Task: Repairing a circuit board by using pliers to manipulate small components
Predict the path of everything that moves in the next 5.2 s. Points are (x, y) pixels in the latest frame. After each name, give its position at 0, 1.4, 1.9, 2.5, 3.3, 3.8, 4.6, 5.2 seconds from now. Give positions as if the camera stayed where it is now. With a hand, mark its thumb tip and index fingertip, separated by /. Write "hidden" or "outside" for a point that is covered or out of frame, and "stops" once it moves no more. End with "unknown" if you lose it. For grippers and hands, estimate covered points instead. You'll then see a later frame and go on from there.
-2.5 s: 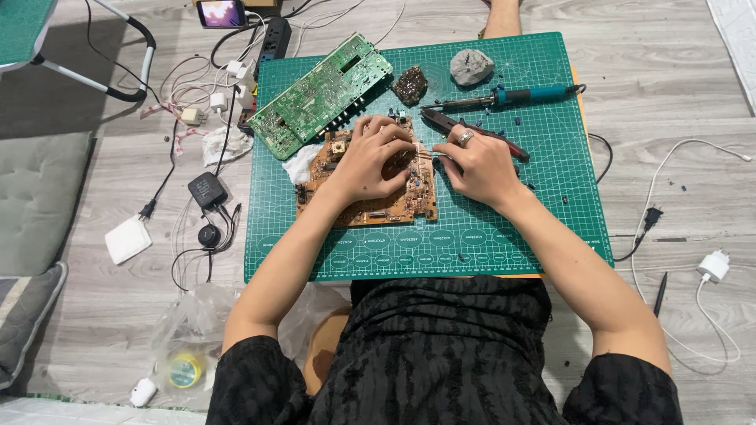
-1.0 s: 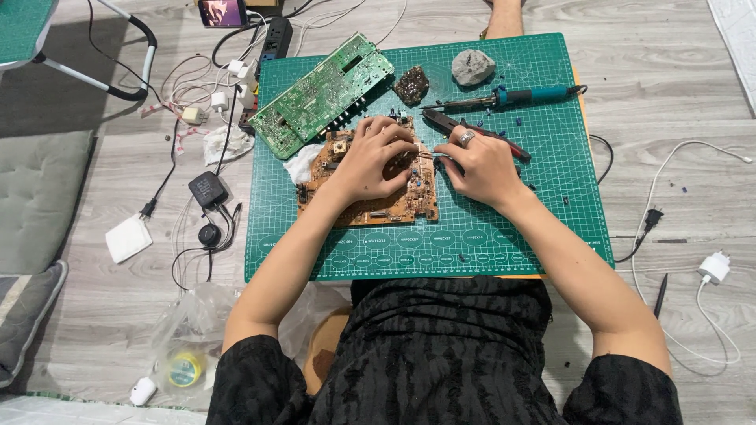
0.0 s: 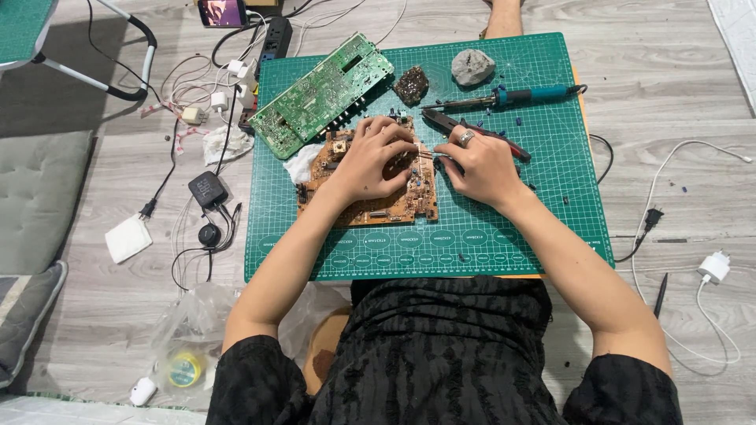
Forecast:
left hand: (408, 173)/(415, 152) (408, 172)/(415, 151) (408, 172)/(416, 145) (407, 171)/(418, 147) (407, 171)/(418, 147) (407, 171)/(420, 145) (408, 171)/(417, 133) (408, 170)/(420, 131)

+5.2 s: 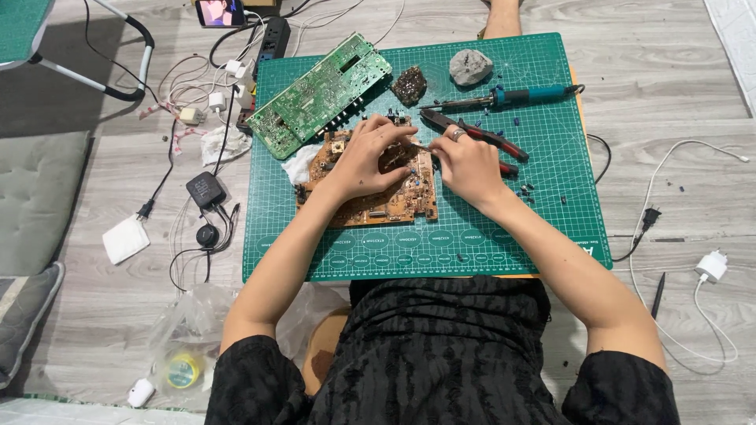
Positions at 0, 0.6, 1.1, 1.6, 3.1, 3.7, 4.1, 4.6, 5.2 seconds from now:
left hand: (407, 170)/(418, 132) (408, 169)/(422, 134) (407, 168)/(418, 132) (409, 166)/(417, 128) (412, 160)/(406, 127) (410, 157)/(403, 133) (409, 159)/(401, 136) stops
right hand: (435, 147)/(435, 149) (437, 153)/(435, 149) (440, 150)/(440, 151) (431, 155)/(429, 153) (430, 167)/(425, 158) (427, 160)/(423, 156) (423, 158)/(419, 155) (414, 184)/(418, 178) (416, 197)/(417, 179)

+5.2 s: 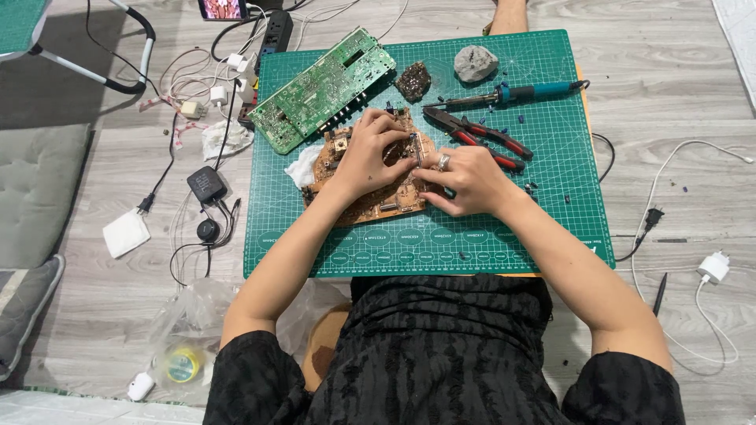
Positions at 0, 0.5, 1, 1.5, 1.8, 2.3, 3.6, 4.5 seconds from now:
right hand: (420, 195)/(420, 177) (415, 185)/(414, 165) (408, 182)/(410, 167) (418, 170)/(412, 164) (417, 171)/(417, 167) (416, 172)/(421, 165) (420, 163)/(414, 154) (426, 156)/(419, 158)

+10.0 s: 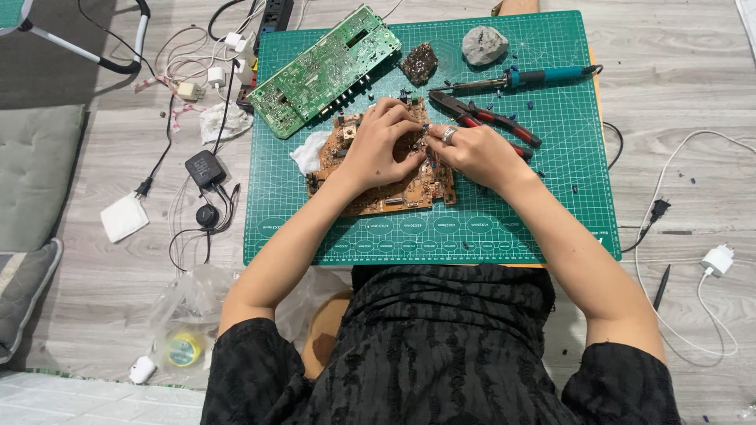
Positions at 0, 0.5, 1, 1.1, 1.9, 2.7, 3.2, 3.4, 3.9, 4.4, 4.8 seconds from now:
metal tweezers: (425, 130) (426, 133) (427, 132) (427, 132) (427, 134) (434, 132) (437, 136) (432, 137) (435, 144) (443, 142) (448, 138)
right hand: (435, 142)/(434, 139) (429, 143)/(432, 146) (431, 138)/(434, 144) (430, 138)/(431, 144) (431, 142)/(434, 148) (443, 139)/(441, 143) (445, 141)/(444, 141) (445, 142)/(442, 144) (441, 154)/(443, 153) (454, 146)/(455, 149) (459, 141)/(461, 131)

